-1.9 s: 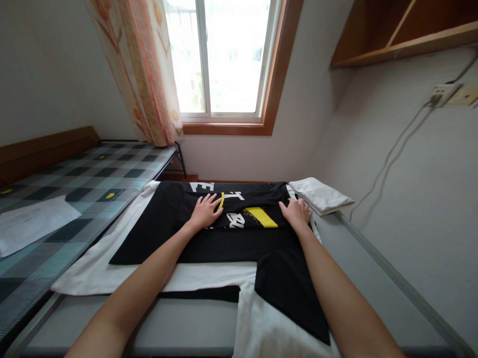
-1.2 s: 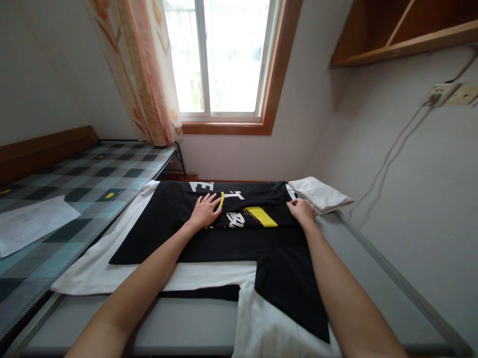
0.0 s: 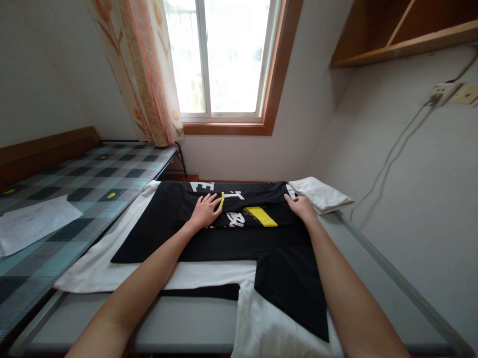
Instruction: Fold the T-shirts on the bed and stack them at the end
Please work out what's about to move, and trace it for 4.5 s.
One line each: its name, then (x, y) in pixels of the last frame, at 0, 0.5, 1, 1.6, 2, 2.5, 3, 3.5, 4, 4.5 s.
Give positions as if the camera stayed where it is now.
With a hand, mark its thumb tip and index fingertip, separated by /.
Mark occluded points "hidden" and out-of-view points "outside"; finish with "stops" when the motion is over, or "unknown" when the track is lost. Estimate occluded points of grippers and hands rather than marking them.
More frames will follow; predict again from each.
black T-shirt with yellow and white print: (238, 210) (237, 209) (228, 209) stops
left hand: (222, 208)/(222, 199) (224, 208)/(227, 199) (224, 197)/(227, 190) (232, 209)/(232, 200) (234, 213)/(235, 202) (233, 214)/(233, 207) (231, 219)/(232, 208) (227, 224)/(227, 214) (227, 219)/(226, 214) (234, 216)/(235, 199)
right hand: (285, 196)/(289, 203) (282, 198)/(288, 195) (227, 193)/(230, 191) (239, 200)/(246, 191) (239, 202)/(245, 194) (236, 191)/(237, 187) (231, 186)/(231, 185) (225, 195)/(226, 187) (221, 201)/(224, 193) (251, 195)/(253, 195)

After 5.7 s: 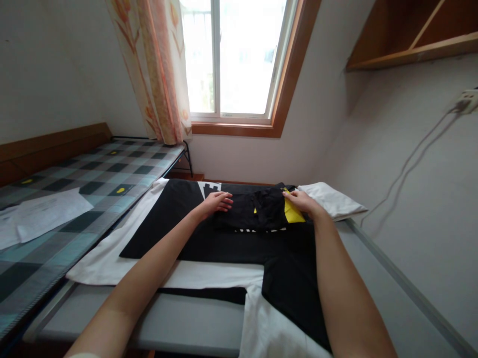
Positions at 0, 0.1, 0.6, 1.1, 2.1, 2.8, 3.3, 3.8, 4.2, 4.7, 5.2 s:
black T-shirt with yellow and white print: (255, 210) (254, 209) (235, 210) (232, 211) (233, 208) (241, 208) (245, 207) (246, 207) (246, 204) (247, 204) (300, 182)
left hand: (231, 193)/(233, 197) (231, 193)/(232, 197) (226, 200)/(221, 191) (221, 200)/(219, 194) (216, 192)/(217, 192) (235, 211)/(238, 199) (238, 215)/(239, 201) (247, 222)/(247, 218) (246, 216)/(243, 218) (236, 205)/(236, 211) (237, 205)/(238, 209)
right hand: (282, 195)/(283, 200) (278, 193)/(280, 197) (242, 200)/(241, 195) (230, 211)/(233, 198) (243, 214)/(246, 204) (235, 207)/(237, 196) (254, 200)/(256, 195) (269, 195)/(268, 204) (265, 193)/(262, 209) (258, 208)/(260, 200) (314, 177)/(310, 170)

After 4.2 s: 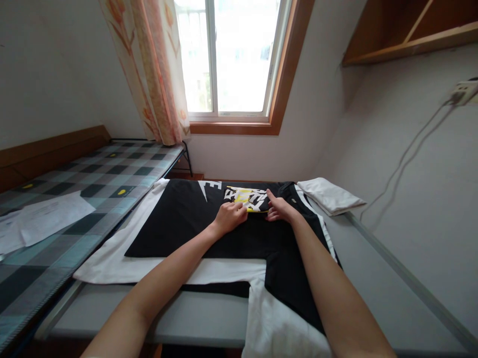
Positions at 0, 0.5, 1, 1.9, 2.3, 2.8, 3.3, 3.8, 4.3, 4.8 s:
black T-shirt with yellow and white print: (246, 201) (247, 201) (299, 177) (322, 186) (332, 190) stops
left hand: (246, 212)/(244, 215) (237, 202)/(237, 208) (238, 202)/(239, 207) (242, 208)/(238, 215) (241, 209)/(240, 212) (241, 213)/(241, 205) (232, 222)/(233, 208) (199, 218)/(199, 206) (199, 218)/(200, 206) (189, 221)/(181, 206)
right hand: (265, 190)/(263, 205) (259, 205)/(260, 197) (312, 172)/(308, 165) unknown

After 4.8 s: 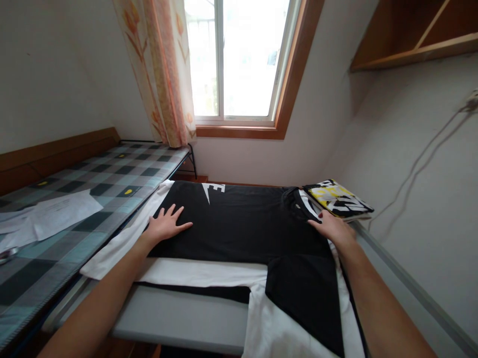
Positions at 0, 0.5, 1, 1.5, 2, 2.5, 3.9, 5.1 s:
left hand: (192, 222)/(184, 207) (183, 213)/(176, 204) (176, 211)/(169, 206) (168, 209)/(159, 206) (168, 209)/(159, 207) (181, 216)/(166, 204) (170, 213)/(158, 203) (156, 210)/(160, 209)
right hand: (309, 219)/(318, 219) (310, 217)/(313, 213) (307, 219)/(312, 213) (309, 218)/(307, 216) (305, 218)/(305, 214) (304, 218)/(303, 217) (310, 221)/(324, 228) (307, 218)/(299, 211)

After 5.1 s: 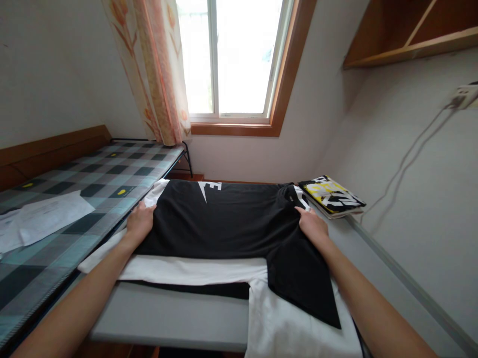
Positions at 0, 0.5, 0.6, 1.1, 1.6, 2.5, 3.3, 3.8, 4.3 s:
layered pile of black and white T-shirts: (234, 232) (233, 224) (233, 221) (234, 213) (233, 211) (232, 218) stops
left hand: (151, 210)/(155, 208) (161, 200)/(161, 202) (163, 198)/(163, 201) (167, 191)/(168, 192) (160, 193)/(166, 191) (152, 203)/(159, 200) (218, 213)/(217, 201) (217, 213)/(217, 203) (248, 232)/(254, 221)
right hand: (303, 214)/(296, 207) (294, 204)/(287, 199) (292, 201)/(286, 197) (290, 191)/(285, 189) (292, 192)/(293, 186) (301, 207)/(302, 201) (277, 213)/(278, 203) (286, 210)/(291, 202) (293, 209)/(291, 205)

